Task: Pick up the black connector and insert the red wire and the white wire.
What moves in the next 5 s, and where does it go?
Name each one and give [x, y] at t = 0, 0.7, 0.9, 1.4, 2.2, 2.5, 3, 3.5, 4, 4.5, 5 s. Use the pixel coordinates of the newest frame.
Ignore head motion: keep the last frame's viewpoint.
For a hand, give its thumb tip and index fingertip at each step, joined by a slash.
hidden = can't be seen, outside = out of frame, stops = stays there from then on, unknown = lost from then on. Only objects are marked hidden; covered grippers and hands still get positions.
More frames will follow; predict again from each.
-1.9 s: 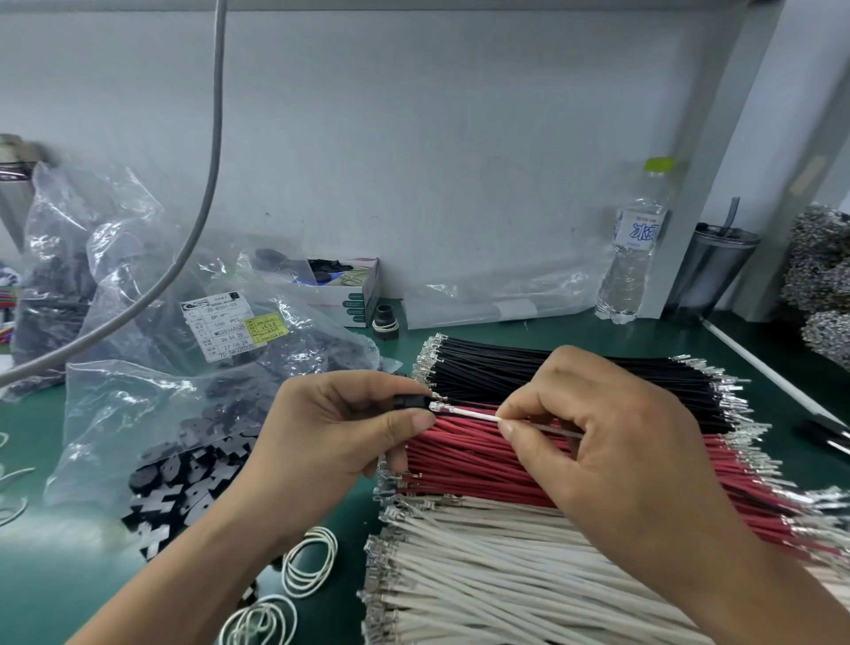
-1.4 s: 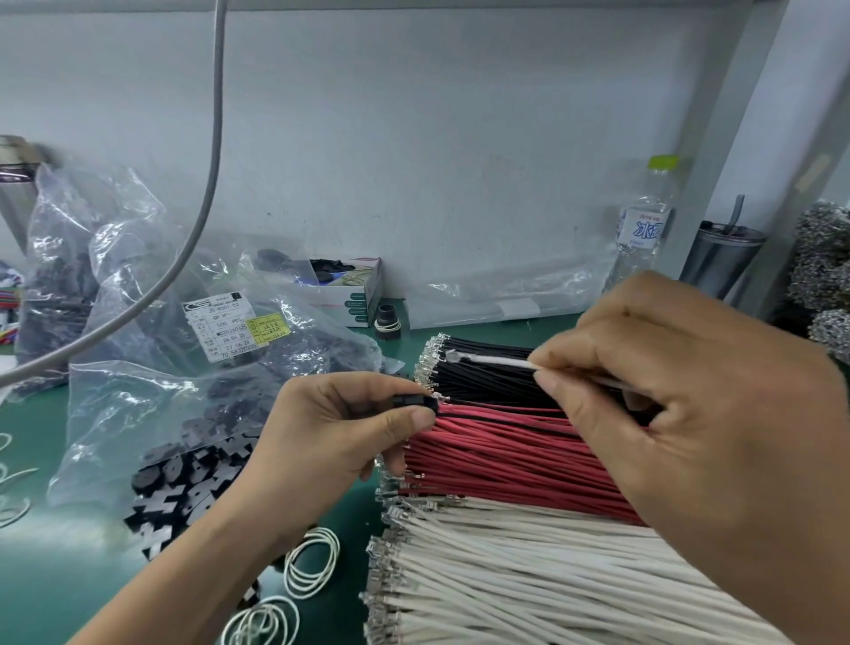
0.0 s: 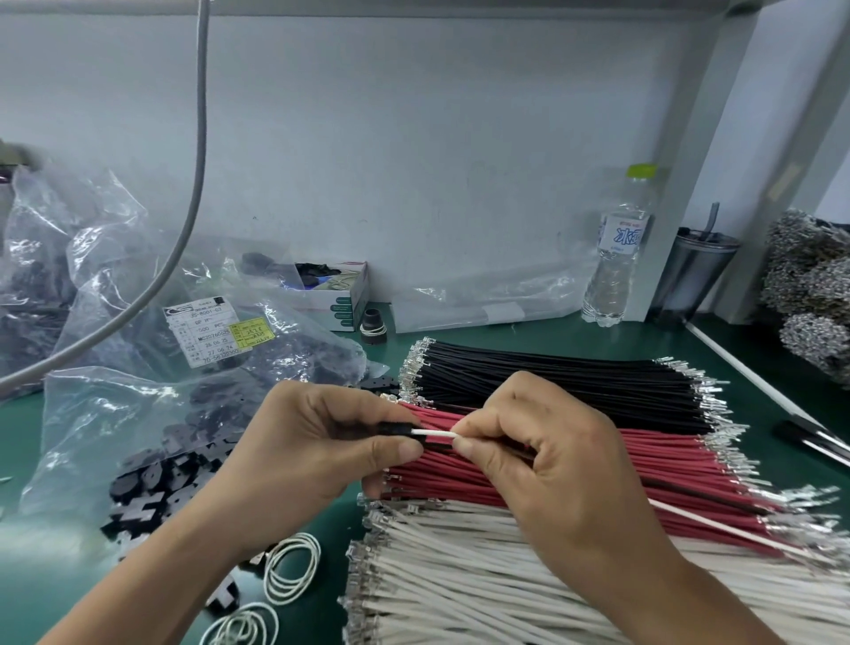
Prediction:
black connector: [397, 430] [407, 276] [537, 228] [772, 410] [777, 402] [777, 402] hidden hidden hidden hidden hidden
black connector: hidden hidden hidden hidden hidden hidden [339, 377] [345, 386] [385, 402] [388, 414] [394, 420]
white wire: [653, 503] [564, 347] [727, 291] outside outside outside hidden hidden hidden hidden hidden
black wire: [651, 483] [515, 323] [710, 289] hidden hidden hidden hidden hidden hidden hidden hidden
red wire: hidden hidden [653, 260] outside outside outside hidden hidden hidden hidden hidden
black wire: hidden hidden hidden hidden hidden hidden [524, 278] [584, 202] [564, 416] [576, 423] [633, 449]
left hand: [413, 450]/[424, 426] [320, 433]/[340, 414] [267, 478]/[324, 477] [286, 487]/[304, 465] [317, 432]/[314, 445] [345, 428]/[356, 436] [343, 394]/[358, 353] [364, 407]/[377, 363] [399, 422]/[402, 385] [407, 432]/[415, 396] [406, 437]/[423, 395]
right hand: [457, 437]/[453, 443] [554, 337]/[549, 333] [697, 284]/[672, 281] outside [480, 353]/[472, 356] [490, 345]/[469, 337] [541, 285]/[507, 268] [547, 186]/[542, 184] [491, 400]/[469, 381] [484, 395]/[466, 389] [471, 407]/[461, 409]

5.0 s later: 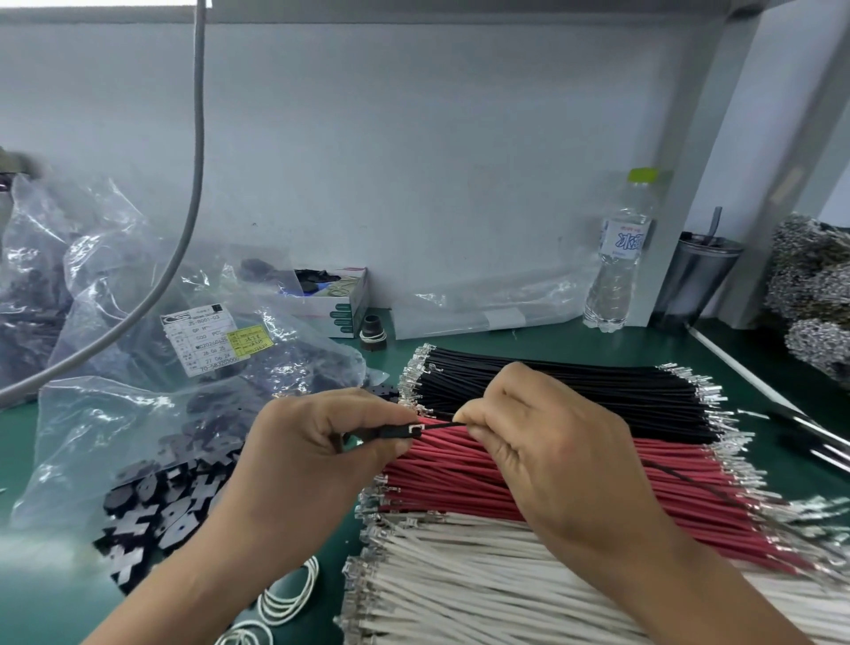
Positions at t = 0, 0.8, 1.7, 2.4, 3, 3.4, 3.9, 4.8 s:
black connector: [393, 431] [404, 433] [409, 417] [343, 380] [369, 382] [367, 384] [392, 401] [400, 415]
black wire: [637, 461] [644, 477] [638, 467] [508, 352] [518, 368] [521, 370] [588, 358] [428, 412]
red wire: hidden hidden hidden hidden [500, 440] [530, 428] [543, 428] [559, 442]
left hand: [405, 448]/[422, 405] [418, 454]/[422, 413] [415, 435]/[418, 393] [356, 386]/[359, 364] [356, 390]/[365, 369] [355, 390]/[366, 371] [385, 403]/[397, 393] [391, 396]/[416, 411]
right hand: [471, 417]/[461, 419] [462, 429]/[452, 430] [465, 406]/[466, 406] [464, 433]/[449, 430] [459, 438]/[457, 439] [488, 414]/[462, 404] [475, 404]/[458, 391] [462, 413]/[448, 401]

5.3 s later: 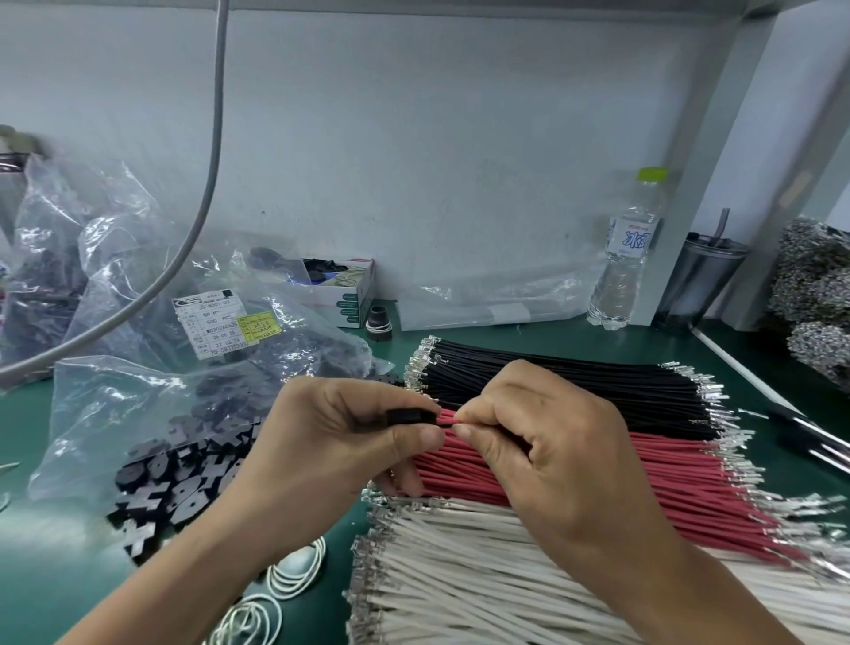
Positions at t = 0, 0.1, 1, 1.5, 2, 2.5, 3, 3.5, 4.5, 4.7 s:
black connector: [410, 416] [414, 415] [395, 404] [396, 404] [399, 406] [409, 422] [352, 358] [626, 230] [782, 411] [782, 411]
black connector: hidden hidden hidden hidden hidden hidden hidden [324, 426] [322, 375] [333, 375]
black wire: [518, 440] [528, 431] [574, 423] hidden hidden hidden [498, 385] [775, 288] hidden hidden
red wire: [571, 444] [572, 441] [541, 415] [460, 408] [459, 411] [480, 397] [504, 382] [777, 275] outside outside
white wire: hidden hidden hidden [570, 438] [608, 451] [658, 489] [529, 390] [802, 282] outside outside
left hand: [436, 437]/[441, 406] [437, 437]/[441, 409] [417, 425]/[417, 393] [415, 427]/[420, 393] [422, 429]/[426, 398] [430, 440]/[442, 416] [381, 384]/[382, 354] [354, 432]/[356, 396] [324, 382]/[332, 362] [340, 387]/[349, 369]
right hand: [457, 423]/[459, 428] [461, 422]/[462, 428] [432, 573]/[435, 528] [483, 423]/[481, 431] [485, 418]/[483, 432] [470, 412]/[470, 429] [487, 395]/[482, 387] [799, 296]/[778, 297] [473, 372]/[476, 370] [484, 359]/[483, 368]

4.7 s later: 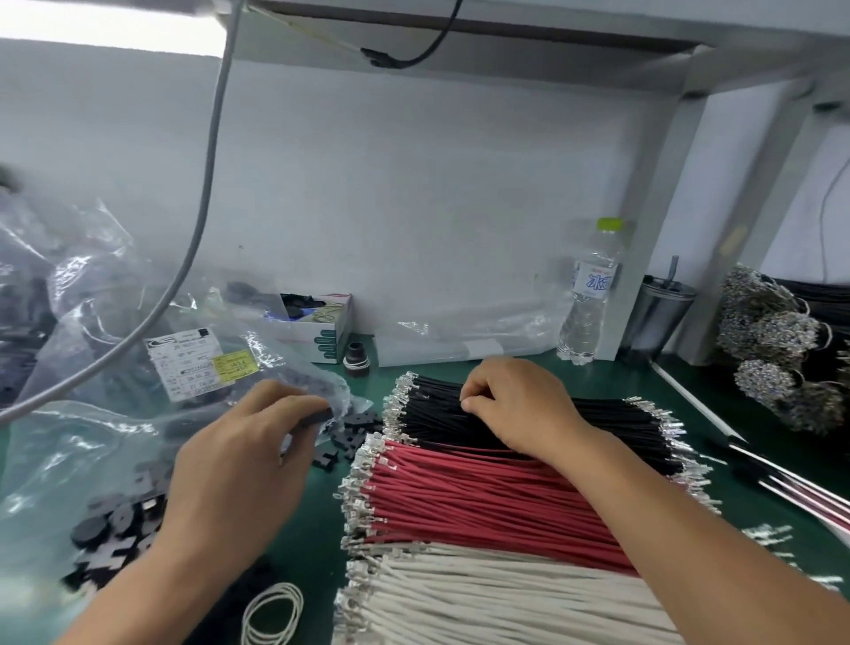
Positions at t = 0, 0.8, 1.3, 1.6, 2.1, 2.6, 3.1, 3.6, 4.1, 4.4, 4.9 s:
black connector: [312, 418] [327, 427] [356, 425] [384, 445] [389, 455] [392, 461] [384, 457] [381, 460] [401, 470] [402, 471] [405, 478]
black wire: hidden [554, 413] [543, 427] [545, 457] [553, 461] [560, 465] [565, 479] [560, 488] [572, 484] [586, 489] [570, 483]
left hand: [319, 429]/[329, 411] [333, 440]/[346, 413] [364, 449]/[372, 414] [393, 462]/[401, 426] [405, 469]/[407, 440] [406, 488]/[407, 452] [400, 478]/[405, 445] [400, 479]/[405, 443] [414, 491]/[419, 453] [412, 489]/[417, 452] [416, 491]/[425, 455]
right hand: [461, 398]/[460, 406] [474, 393]/[476, 400] [493, 423]/[488, 418] [492, 439]/[482, 432] [486, 452]/[475, 447] [483, 464]/[473, 453] [463, 477]/[455, 472] [458, 481]/[452, 477] [454, 465]/[454, 472] [455, 458]/[455, 469] [441, 459]/[446, 466]

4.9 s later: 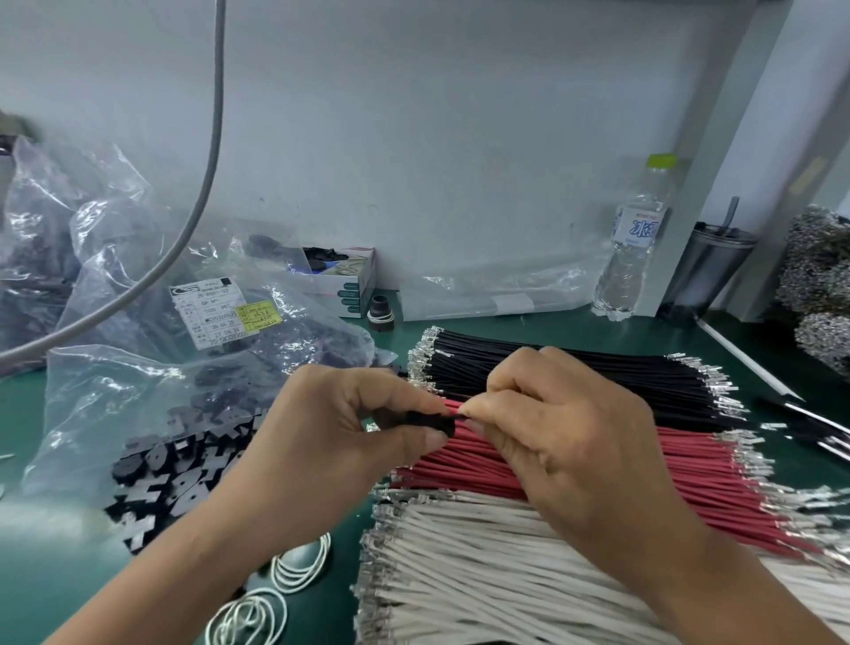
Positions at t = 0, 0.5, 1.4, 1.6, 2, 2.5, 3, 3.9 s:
black connector: [430, 423] [439, 426] [401, 368] [416, 386] [422, 400] [425, 403] [428, 404] [401, 390]
black wire: [611, 432] [623, 437] hidden hidden hidden hidden [467, 413] [498, 405]
red wire: hidden hidden [547, 405] [558, 426] [578, 438] [584, 447] [577, 437] [491, 408]
left hand: [442, 437]/[451, 401] [449, 442]/[454, 409] [397, 370]/[405, 366] [417, 379]/[425, 384] [420, 381]/[432, 395] [433, 431]/[439, 396] [436, 424]/[436, 399] [413, 410]/[416, 385]
right hand: [468, 405]/[474, 414] [483, 407]/[494, 422] [482, 398]/[461, 387] [482, 407]/[463, 402] [486, 410]/[472, 407] [484, 414]/[475, 417] [486, 406]/[481, 410] [485, 454]/[481, 455]

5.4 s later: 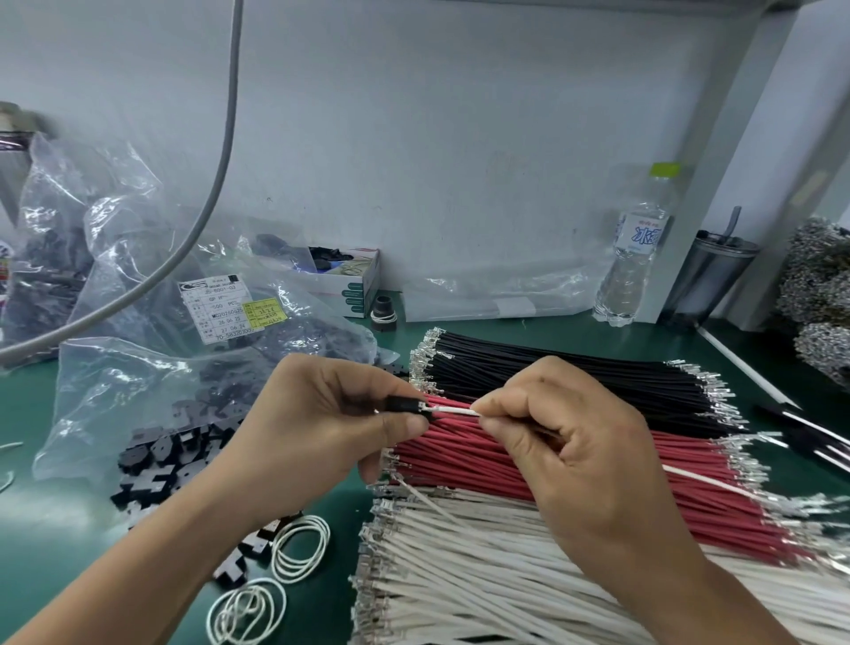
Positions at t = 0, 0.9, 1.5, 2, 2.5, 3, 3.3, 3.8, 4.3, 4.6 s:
black connector: [405, 404] [398, 402] hidden hidden [785, 414] hidden hidden hidden hidden hidden
black connector: hidden hidden hidden hidden hidden [335, 370] [358, 377] [382, 363] [400, 377] [417, 390]
red wire: [458, 403] [437, 401] hidden hidden outside outside outside hidden hidden hidden
white wire: [657, 467] [647, 456] hidden hidden outside outside outside hidden hidden hidden
black wire: hidden hidden hidden hidden hidden hidden [560, 382] [556, 369] [525, 346] [506, 331]
right hand: [484, 412]/[475, 417] [456, 404]/[462, 407] unknown

